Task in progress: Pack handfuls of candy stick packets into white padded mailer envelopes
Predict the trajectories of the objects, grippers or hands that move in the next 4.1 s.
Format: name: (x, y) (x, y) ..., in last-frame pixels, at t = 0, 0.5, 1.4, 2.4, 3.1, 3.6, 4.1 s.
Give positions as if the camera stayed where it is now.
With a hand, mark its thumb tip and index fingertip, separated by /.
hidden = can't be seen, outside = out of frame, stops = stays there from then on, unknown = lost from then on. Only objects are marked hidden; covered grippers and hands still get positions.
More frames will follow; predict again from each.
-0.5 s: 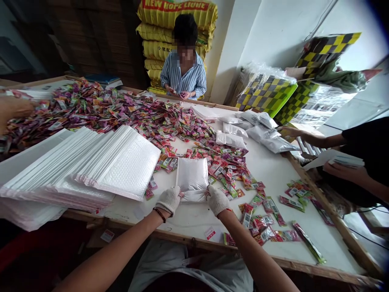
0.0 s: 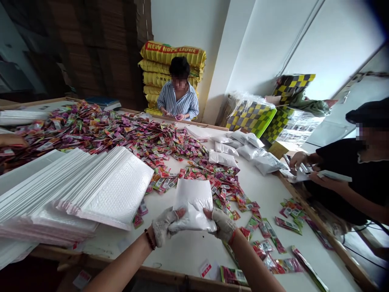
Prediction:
white padded mailer envelope: (193, 205) (249, 161) (249, 161) (249, 161) (249, 161) (249, 161) hidden
handful of candy stick packets: hidden hidden hidden hidden (216, 214) (227, 207) (212, 211)
left hand: (185, 206)/(189, 207) (185, 175)/(179, 167) (189, 238)/(191, 214) (184, 208)/(186, 201) (180, 217)/(180, 208) (178, 214)/(176, 206) unknown
right hand: (203, 207)/(205, 212) (223, 186)/(228, 182) (236, 256)/(234, 230) (225, 213)/(220, 206) (218, 222)/(218, 212) (225, 211)/(224, 204) (213, 221)/(209, 215)

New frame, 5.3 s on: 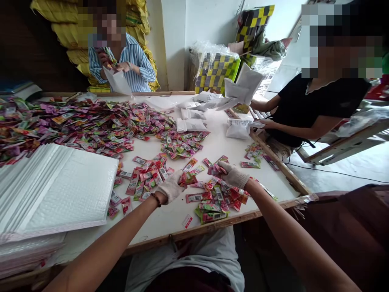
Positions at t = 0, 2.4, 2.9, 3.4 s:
handful of candy stick packets: (216, 169) (262, 187) (230, 183) (193, 178)
right hand: (219, 176)/(216, 170) (263, 191)/(265, 192) unknown

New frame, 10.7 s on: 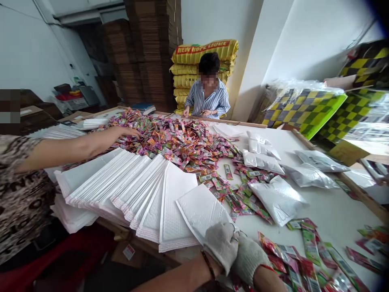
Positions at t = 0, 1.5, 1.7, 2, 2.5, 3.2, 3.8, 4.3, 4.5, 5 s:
white padded mailer envelope: (204, 214) (249, 203) (245, 195) (248, 199) (262, 199) outside (247, 290) outside outside outside
left hand: (236, 234)/(236, 240) (250, 179)/(241, 186) (252, 172)/(239, 177) (245, 181)/(236, 183) (247, 178)/(243, 182) outside outside outside outside outside/(215, 290)
right hand: (228, 246)/(226, 242) (277, 190)/(288, 195) (280, 181)/(291, 187) (279, 186)/(295, 194) (294, 196)/(310, 205) outside (239, 276)/(235, 249) outside outside outside

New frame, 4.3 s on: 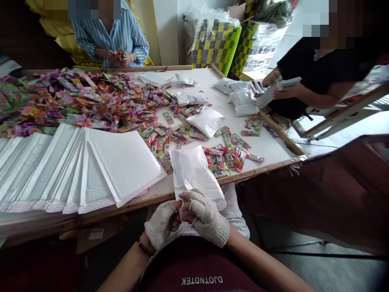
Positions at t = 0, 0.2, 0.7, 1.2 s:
left hand: (183, 201)/(181, 212) (185, 201)/(181, 212) (164, 208)/(171, 195) (174, 186)/(168, 192)
right hand: (184, 215)/(181, 216) (193, 217)/(195, 220) (239, 203)/(231, 192) (213, 183)/(216, 190)

